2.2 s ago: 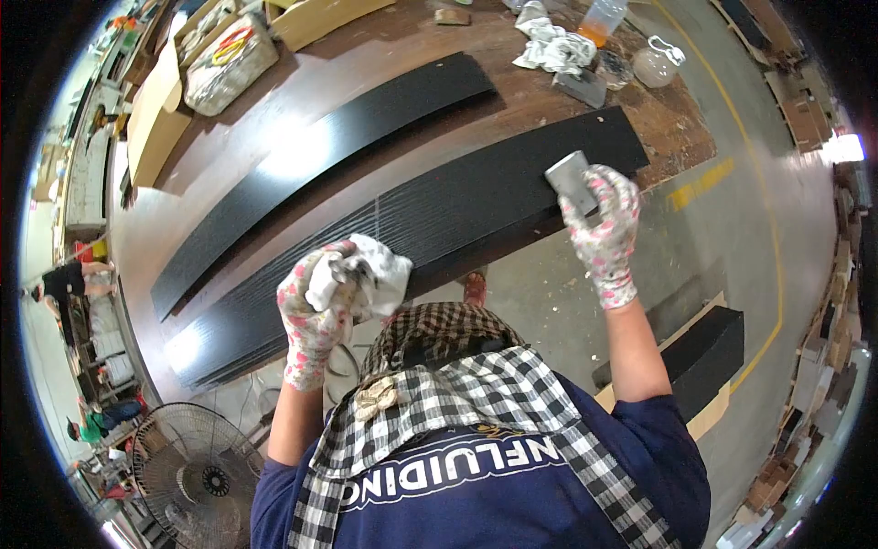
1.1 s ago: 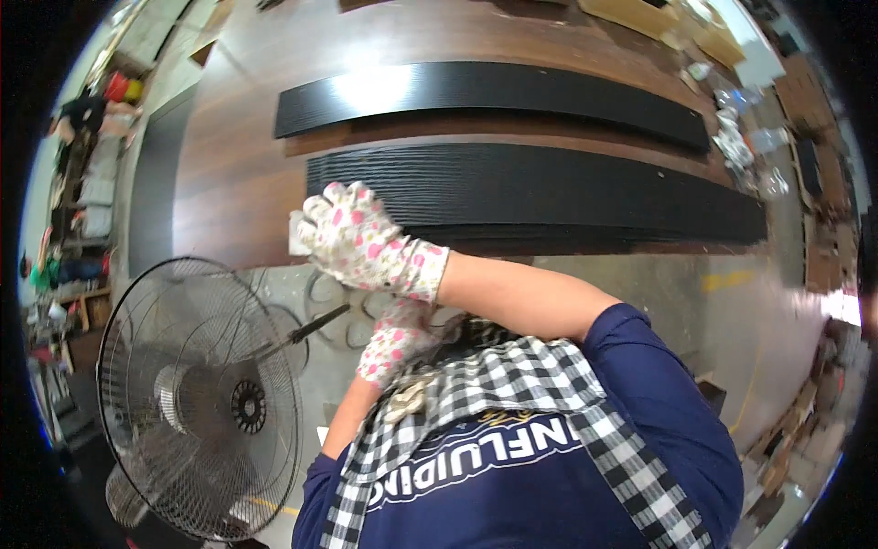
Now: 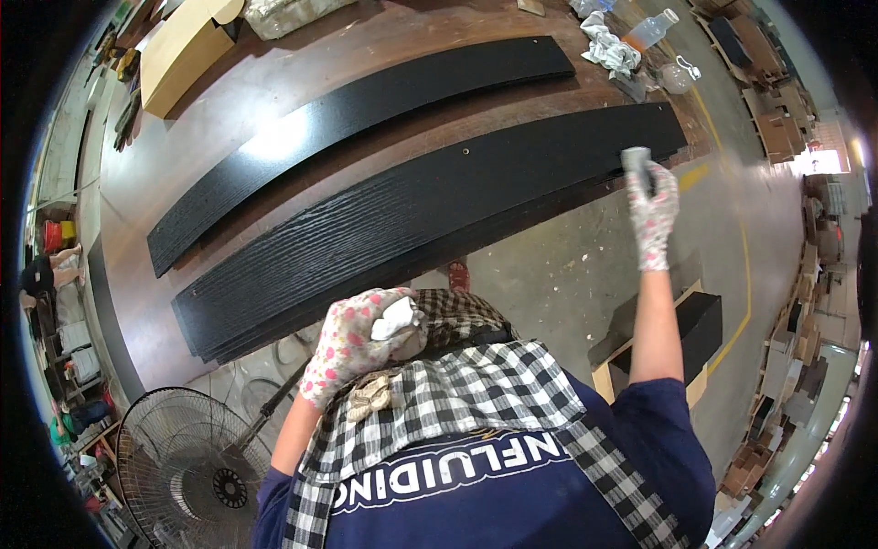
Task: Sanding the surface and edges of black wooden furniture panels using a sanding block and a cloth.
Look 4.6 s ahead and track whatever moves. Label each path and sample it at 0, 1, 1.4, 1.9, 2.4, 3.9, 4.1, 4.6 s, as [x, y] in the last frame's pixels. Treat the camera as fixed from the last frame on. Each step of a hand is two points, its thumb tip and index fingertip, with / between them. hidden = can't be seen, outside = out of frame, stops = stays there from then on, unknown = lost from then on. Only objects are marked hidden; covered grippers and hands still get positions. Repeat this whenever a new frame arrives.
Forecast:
grey sanding block: [637, 167] [192, 310] [177, 276] [185, 291] [226, 262] [448, 132] [298, 204] [437, 127]
white cloth: [397, 324] [446, 246] [452, 246] [449, 285] [413, 308] [391, 315] [390, 312] [383, 296]
left hand: [407, 333]/[410, 292] [420, 256]/[421, 242] [426, 248]/[435, 219] [431, 275]/[436, 234] [399, 312]/[410, 276] [385, 323]/[389, 277] [385, 320]/[389, 276] [387, 305]/[385, 260]
right hand: [630, 173]/[647, 164] [211, 315]/[195, 308] [188, 287]/[177, 273] [198, 300]/[182, 282] [243, 271]/[226, 252] [409, 147]/[436, 146] [290, 214]/[312, 203] [423, 134]/[449, 128]

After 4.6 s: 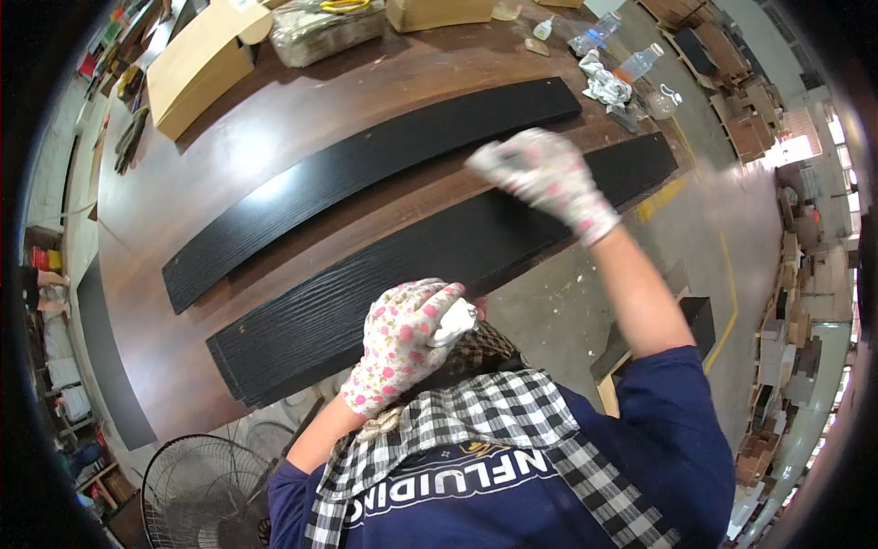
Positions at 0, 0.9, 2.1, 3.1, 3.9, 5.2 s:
grey sanding block: [490, 165] [629, 131] [680, 129] [678, 124] [695, 112] [631, 141]
white cloth: [454, 323] [496, 220] [598, 179] [431, 263] [350, 165] [446, 246]
long black wooden panel: [460, 253] [460, 253] [460, 253] [452, 261] [480, 247] [352, 143]
left hand: [456, 331]/[457, 288] [494, 208]/[479, 181] [595, 177]/[592, 151] [490, 264]/[485, 207] [373, 206]/[370, 124] [403, 242]/[406, 173]
right hand: [481, 171]/[497, 166] [628, 132]/[634, 139] [685, 125]/[673, 125] [680, 125]/[679, 127] [701, 118]/[698, 113] [635, 144]/[637, 135]

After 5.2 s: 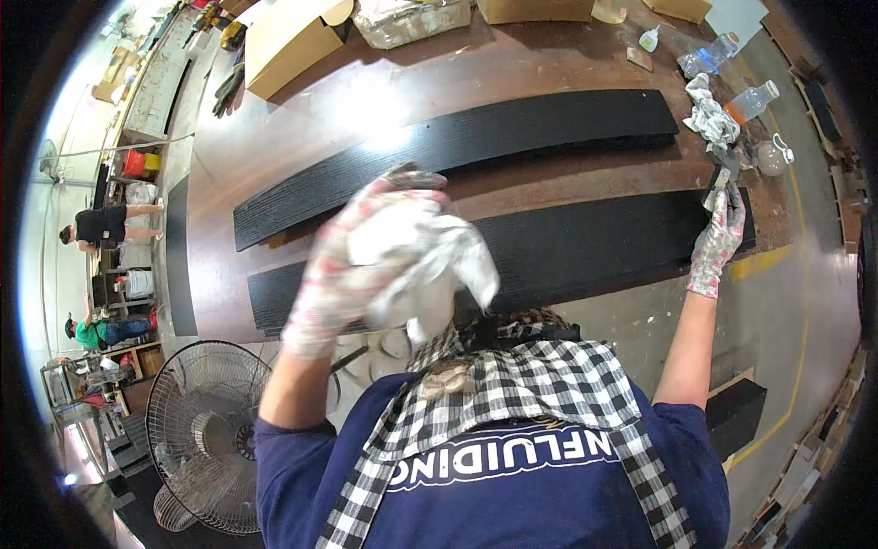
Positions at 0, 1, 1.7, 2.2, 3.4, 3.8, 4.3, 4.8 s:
grey sanding block: [718, 187] [759, 224] [741, 200] [742, 246] [690, 246] [537, 265] [333, 316] [373, 300]
white cloth: [425, 261] [700, 215] [702, 220] [698, 237] [486, 358] [446, 371] [432, 381] [414, 372]
left hand: [385, 249]/[402, 186] [692, 254]/[712, 206] [689, 264]/[715, 218] [694, 238]/[704, 218] [492, 350]/[492, 332] [443, 358]/[445, 340] [424, 375]/[412, 365] [404, 364]/[401, 348]
right hand: [719, 192]/[726, 182] [754, 227]/[759, 219] [739, 215]/[743, 203] [729, 255]/[748, 244] [667, 253]/[688, 244] [528, 286]/[548, 269] [346, 335]/[334, 311] [387, 324]/[386, 300]

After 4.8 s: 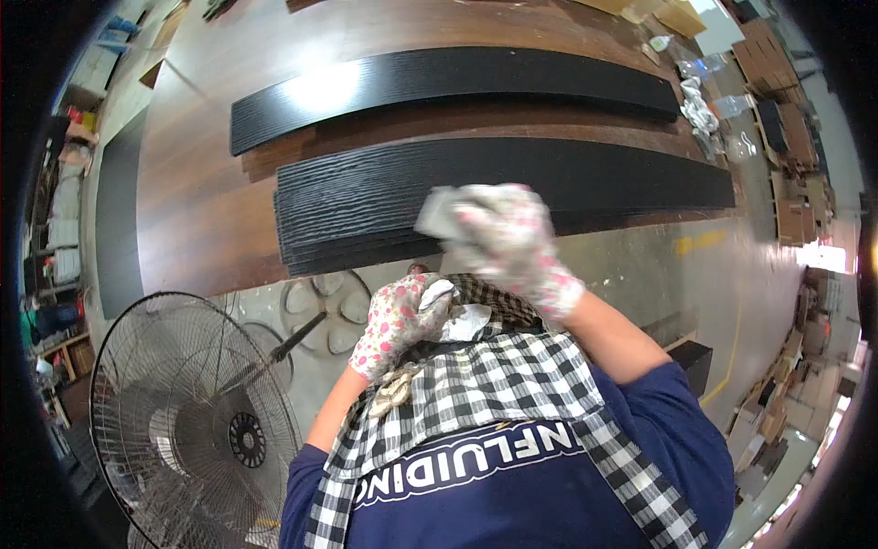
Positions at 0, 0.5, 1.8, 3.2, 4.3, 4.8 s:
grey sanding block: [442, 214] [469, 203] [715, 154] [339, 162] [296, 237] [359, 150]
white cloth: [456, 313] [474, 315] [668, 181] [288, 307] [404, 240] [404, 237]
left hand: [446, 303]/[434, 287] [466, 306]/[460, 285] [655, 213]/[679, 187] [243, 320]/[235, 305] [411, 264]/[391, 225] [407, 257]/[387, 222]
right hand: [454, 245]/[465, 213] [477, 227]/[489, 203] [722, 159]/[716, 150] [377, 167]/[349, 143] [316, 221]/[292, 219] [383, 160]/[369, 138]

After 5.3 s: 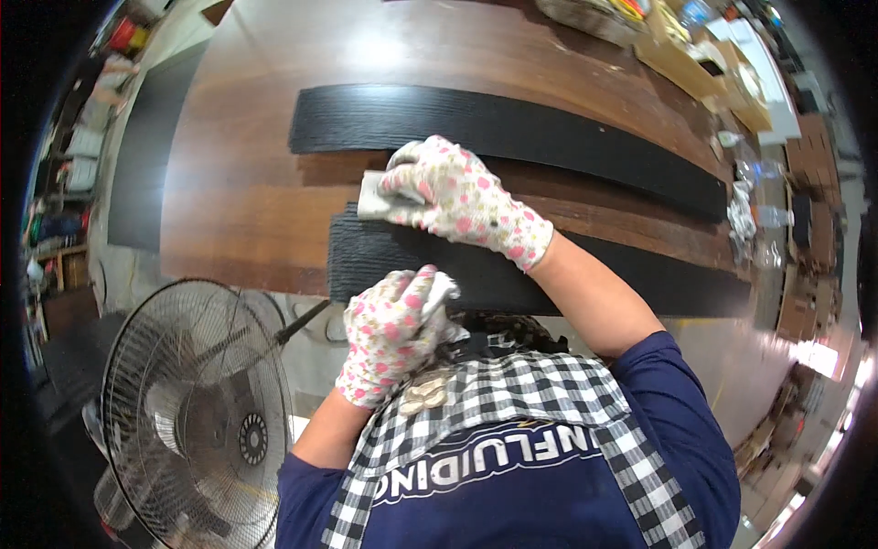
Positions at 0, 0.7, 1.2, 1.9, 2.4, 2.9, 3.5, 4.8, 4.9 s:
grey sanding block: [383, 196] [607, 236] [668, 247] [738, 271] [761, 274] [751, 289] [762, 293] [761, 284] [769, 294]
white cloth: [442, 305] [443, 320] [541, 313] [611, 299] [649, 297] [703, 295] [525, 294] [571, 255] [582, 249]
long black wooden panel: [535, 281] [535, 281] [535, 281] [535, 281] [535, 281] [535, 281] [531, 269] [571, 272] [590, 272]
left hand: [438, 309]/[431, 269] [431, 305]/[442, 273] [530, 305]/[547, 272] [612, 269]/[621, 250] [654, 268]/[664, 234] [731, 294]/[736, 276] [531, 229]/[526, 195] [582, 321]/[630, 257] [583, 320]/[630, 254]
right hand: [406, 221]/[402, 192] [612, 259]/[616, 236] [662, 269]/[667, 249] [734, 285]/[736, 270] [760, 281]/[761, 276] [752, 296]/[754, 295] [763, 291]/[762, 286] [766, 280]/[762, 276] [774, 291]/[770, 285]

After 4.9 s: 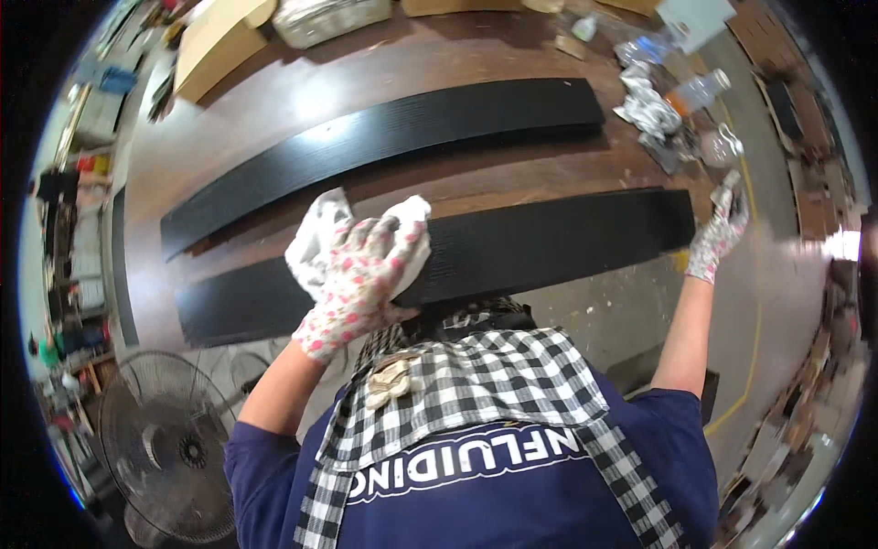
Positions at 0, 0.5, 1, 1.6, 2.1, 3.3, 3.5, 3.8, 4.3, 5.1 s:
grey sanding block: [728, 188] [696, 190] [649, 176] [708, 205] [615, 181] [664, 176] [673, 171] [688, 252] [686, 230] [641, 232]
white cloth: [350, 243] [355, 224] [359, 227] [362, 262] [347, 258] [360, 269] [367, 260] stops
long black wooden panel: [453, 254] [456, 254] [452, 239] [461, 242] [455, 245] [479, 235] stops
left hand: [406, 311]/[417, 224] [369, 284]/[388, 204] [377, 304]/[396, 197] [392, 309]/[415, 266] [398, 310]/[408, 225] [417, 269]/[415, 245] [425, 257]/[424, 234] [420, 252]/[414, 232] unknown
right hand: [731, 181]/[728, 176] [693, 201]/[711, 194] [645, 186]/[666, 175] [708, 220]/[723, 209] [617, 195]/[627, 174] [665, 190]/[666, 173] [675, 183]/[678, 168] [685, 265]/[693, 246] [677, 241]/[692, 231] [628, 243]/[653, 234]

